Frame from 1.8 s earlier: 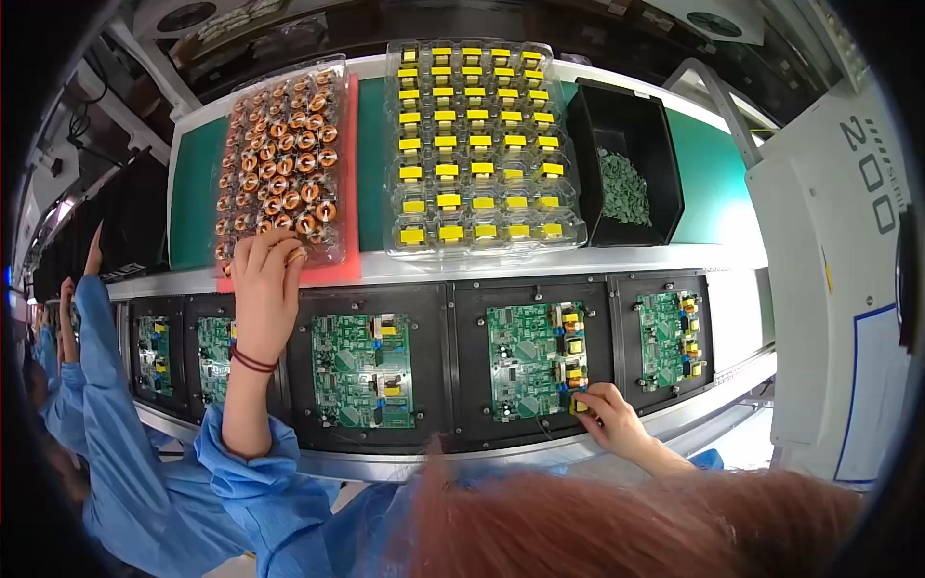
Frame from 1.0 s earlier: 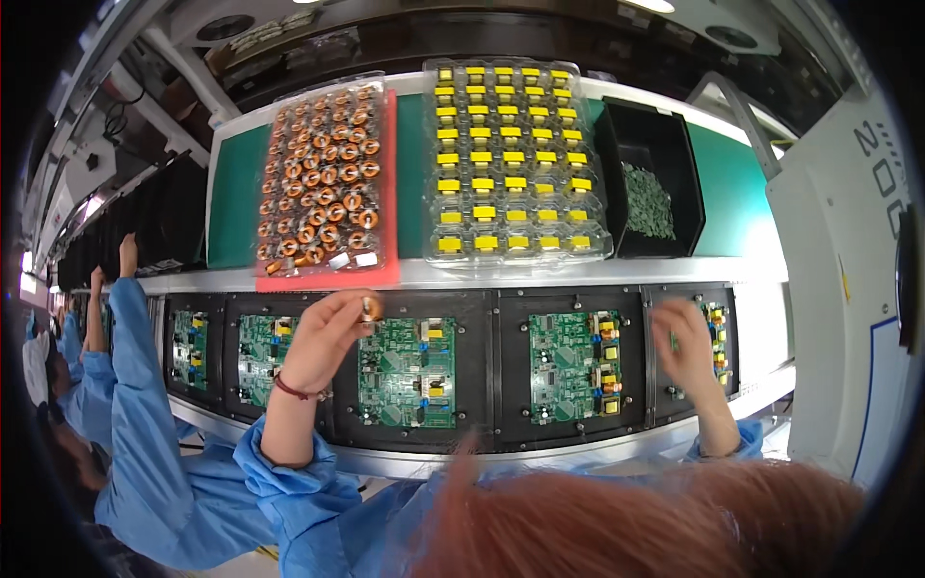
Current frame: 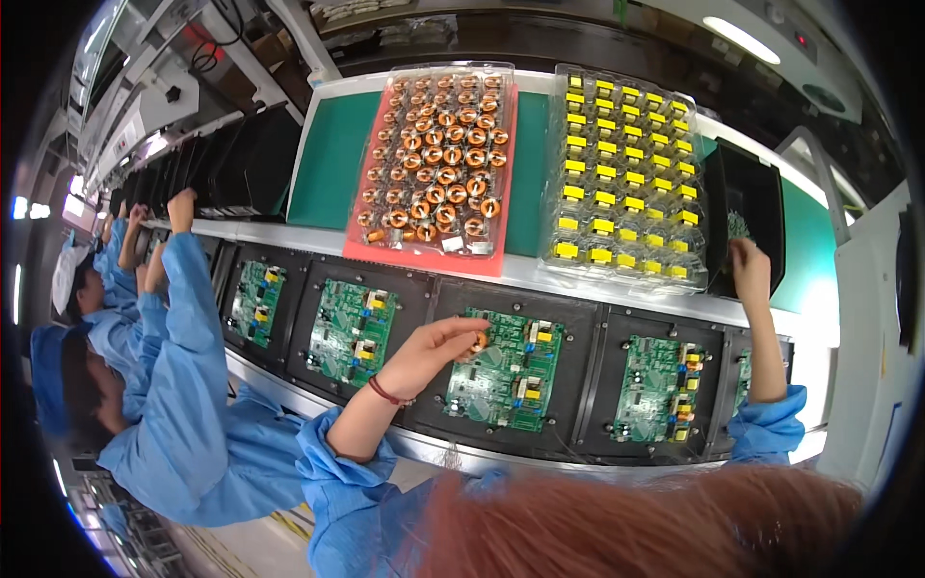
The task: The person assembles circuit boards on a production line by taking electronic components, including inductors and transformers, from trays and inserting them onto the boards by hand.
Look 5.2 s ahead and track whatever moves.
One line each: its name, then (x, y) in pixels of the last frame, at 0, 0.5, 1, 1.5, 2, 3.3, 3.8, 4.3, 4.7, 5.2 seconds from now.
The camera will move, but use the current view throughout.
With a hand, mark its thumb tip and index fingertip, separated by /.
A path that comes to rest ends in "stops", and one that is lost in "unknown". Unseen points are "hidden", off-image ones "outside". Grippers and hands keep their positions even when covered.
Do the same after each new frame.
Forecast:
copper coil inductor: (478, 341) (528, 356) (538, 339) (546, 341) (578, 354) stops
copper coil inductor: hidden hidden hidden hidden hidden (450, 247) (535, 304) (577, 370) (603, 412) (619, 413)
yellow transformer: hidden hidden hidden hidden hidden (613, 215) (600, 376) (593, 374) (603, 378) (603, 378)
small green disc component: hidden (747, 248) (684, 300) (578, 338) (578, 338) hidden hidden hidden hidden hidden
left hand: (470, 339)/(486, 330) (537, 361)/(541, 351) (556, 351)/(559, 343) (559, 351)/(567, 335) (450, 265)/(456, 242) (438, 257)/(440, 241) (508, 292)/(519, 274) (557, 379)/(571, 363) (590, 421)/(596, 412) (603, 419)/(611, 411)
right hand: (736, 248)/(733, 244) (749, 251)/(753, 250) (685, 311)/(690, 293) (581, 347)/(582, 338) (583, 346)/(581, 338) (609, 226)/(631, 227) (599, 386)/(603, 363) (593, 393)/(595, 375) (630, 381)/(634, 359) (719, 260)/(727, 255)

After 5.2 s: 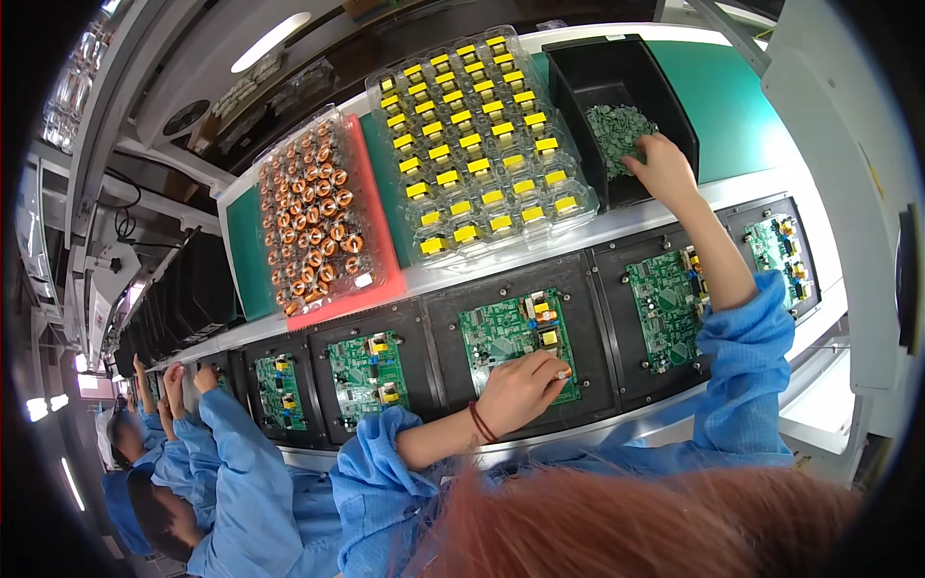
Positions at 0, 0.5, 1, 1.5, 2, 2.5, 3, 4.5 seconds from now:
copper coil inductor: hidden hidden hidden hidden hidden (298, 275) (281, 265) (399, 348)
small green disc component: hidden hidden hidden (632, 132) (606, 346) (611, 349) (617, 348) hidden
left hand: (562, 380)/(564, 370) (569, 379)/(568, 370) (576, 377)/(572, 371) (495, 329)/(497, 312) (321, 274)/(308, 253) (320, 266)/(312, 263) (289, 270)/(281, 260) (441, 340)/(437, 331)
right hand: (632, 158)/(640, 148) (625, 157)/(626, 154) (623, 152)/(621, 149) (644, 136)/(640, 125) (606, 354)/(612, 346) (614, 350)/(619, 345) (619, 349)/(626, 346) (623, 176)/(602, 170)

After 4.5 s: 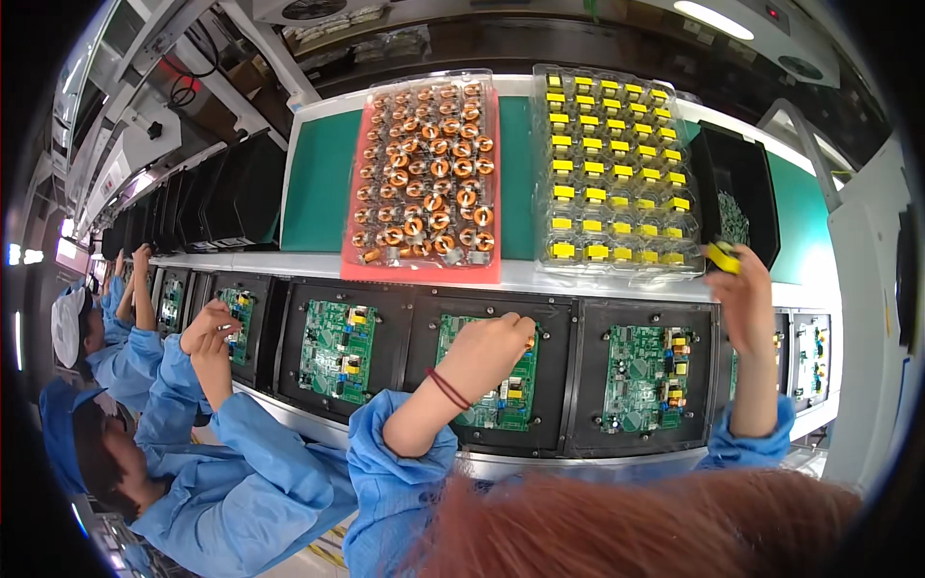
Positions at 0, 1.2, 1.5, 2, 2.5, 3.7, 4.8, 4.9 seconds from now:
copper coil inductor: (529, 341) (528, 349) (556, 347) stops
yellow transformer: (721, 259) (672, 424) (682, 425) (695, 419) stops
copper coil inductor: hidden hidden hidden hidden hidden (426, 274) (600, 401) (602, 407)
left hand: (524, 345)/(523, 334) (533, 359)/(541, 339) (483, 324)/(484, 291) (442, 267)/(441, 240) (446, 267)/(442, 250) (397, 264)/(397, 241) (571, 411)/(577, 404) (572, 416)/(577, 409)
right hand: (745, 254)/(723, 242) (673, 437)/(674, 419) (685, 438)/(683, 421) (698, 432)/(693, 414) (711, 237)/(710, 226) (721, 227)/(721, 221) (702, 248)/(704, 243) (704, 247)/(705, 244)

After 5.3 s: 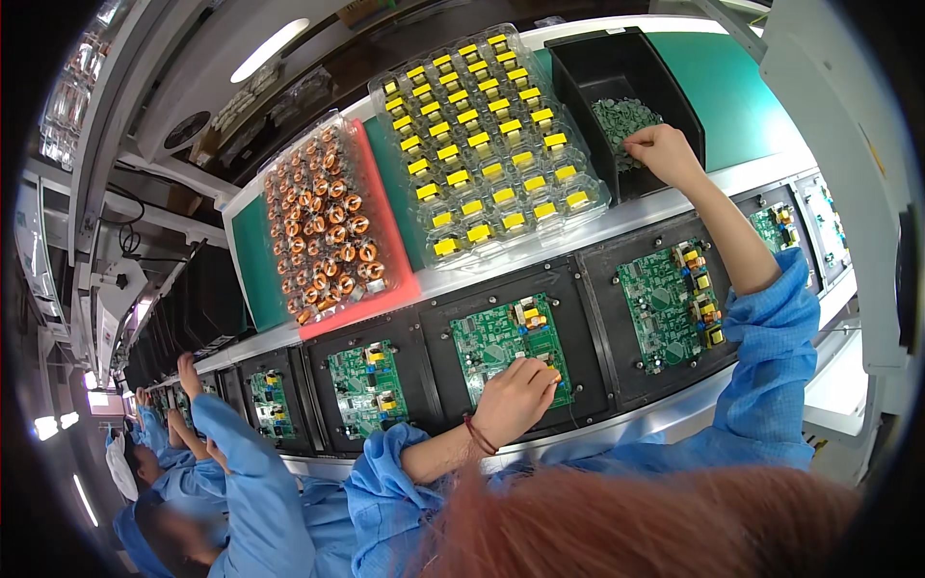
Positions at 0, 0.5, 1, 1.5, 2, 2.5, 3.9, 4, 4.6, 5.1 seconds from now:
copper coil inductor: (555, 376) (562, 372) (626, 351) stops
yellow transformer: hidden hidden hidden hidden hidden (538, 131) (595, 326) (596, 326) (628, 313) (628, 313)
yellow transformer: hidden hidden hidden hidden hidden (470, 234) (554, 327) (569, 353) (633, 381) (634, 371)
small green disc component: hidden (655, 130) (569, 300) (571, 295) (577, 297) hidden hidden hidden hidden hidden
left hand: (552, 386)/(552, 379) (554, 389)/(568, 371) (452, 336)/(456, 308) (342, 285)/(327, 266) (332, 283)/(317, 265) (472, 251)/(485, 236) (547, 330)/(552, 312) (570, 363)/(568, 343) (625, 394)/(629, 374) (627, 392)/(629, 367)
right hand: (629, 148)/(628, 143) (655, 136)/(653, 133) (578, 312)/(574, 299) (579, 303)/(574, 296) (585, 302)/(579, 295) (552, 143)/(567, 135) (612, 340)/(599, 321) (612, 340)/(599, 320) (628, 165)/(631, 154) (611, 160)/(609, 157)

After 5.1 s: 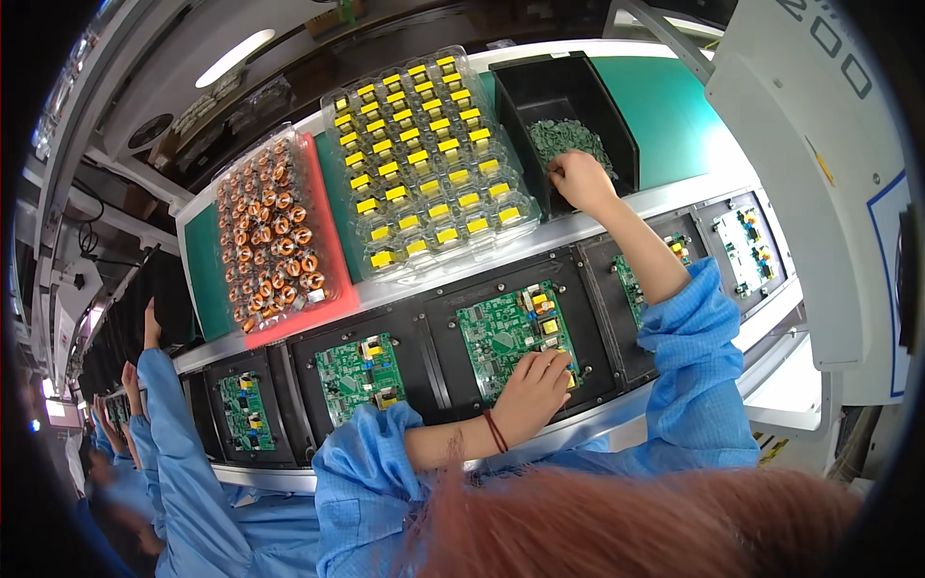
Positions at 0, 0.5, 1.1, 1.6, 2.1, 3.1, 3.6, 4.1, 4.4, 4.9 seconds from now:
copper coil inductor: hidden hidden hidden (301, 302) (290, 338) (409, 350) (415, 346) (422, 344) (414, 349) (414, 349)
small green disc component: hidden (583, 143) (589, 349) (589, 346) (593, 343) hidden hidden hidden hidden hidden
small green disc component: hidden hidden hidden hidden hidden hidden hidden hidden (570, 167) (439, 328)
left hand: (565, 399)/(566, 375) (381, 341)/(373, 320) (298, 316)/(289, 301) (303, 312)/(294, 299) (283, 337)/(280, 316) (410, 359)/(408, 352) (421, 353)/(416, 352) (427, 353)/(424, 349) (380, 340)/(378, 318) (278, 311)/(270, 292)
right hand: (553, 175)/(552, 172) (587, 165)/(585, 147) (595, 359)/(595, 350) (592, 351)/(595, 347) (599, 348)/(596, 341) (563, 180)/(561, 169) (561, 184)/(562, 170) (563, 176)/(559, 168) (577, 173)/(575, 167) (450, 336)/(444, 326)

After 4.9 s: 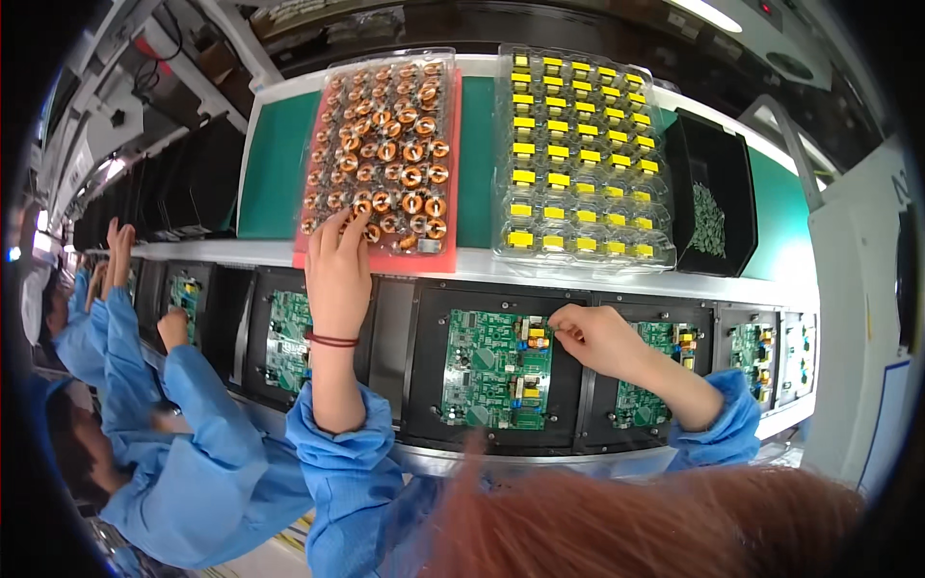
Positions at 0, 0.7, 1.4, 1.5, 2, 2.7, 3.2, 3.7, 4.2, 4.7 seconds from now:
copper coil inductor: hidden hidden hidden hidden (388, 247) (365, 250) (362, 243) (364, 247) (352, 232) (345, 231)
left hand: (362, 244)/(361, 218) (373, 244)/(368, 230) (389, 232)/(387, 225) (388, 230)/(384, 222) (403, 243)/(392, 227) (368, 255)/(354, 240) (355, 252)/(340, 228) (361, 250)/(346, 226) (347, 240)/(333, 217) (340, 240)/(326, 217)
right hand: (561, 338)/(557, 326) (563, 336)/(560, 329) (577, 325)/(576, 319) (579, 324)/(578, 318) (592, 331)/(595, 323) (622, 269)/(621, 257) (741, 219)/(796, 98) (747, 192)/(753, 160) (709, 220)/(717, 193) (680, 236)/(687, 213)

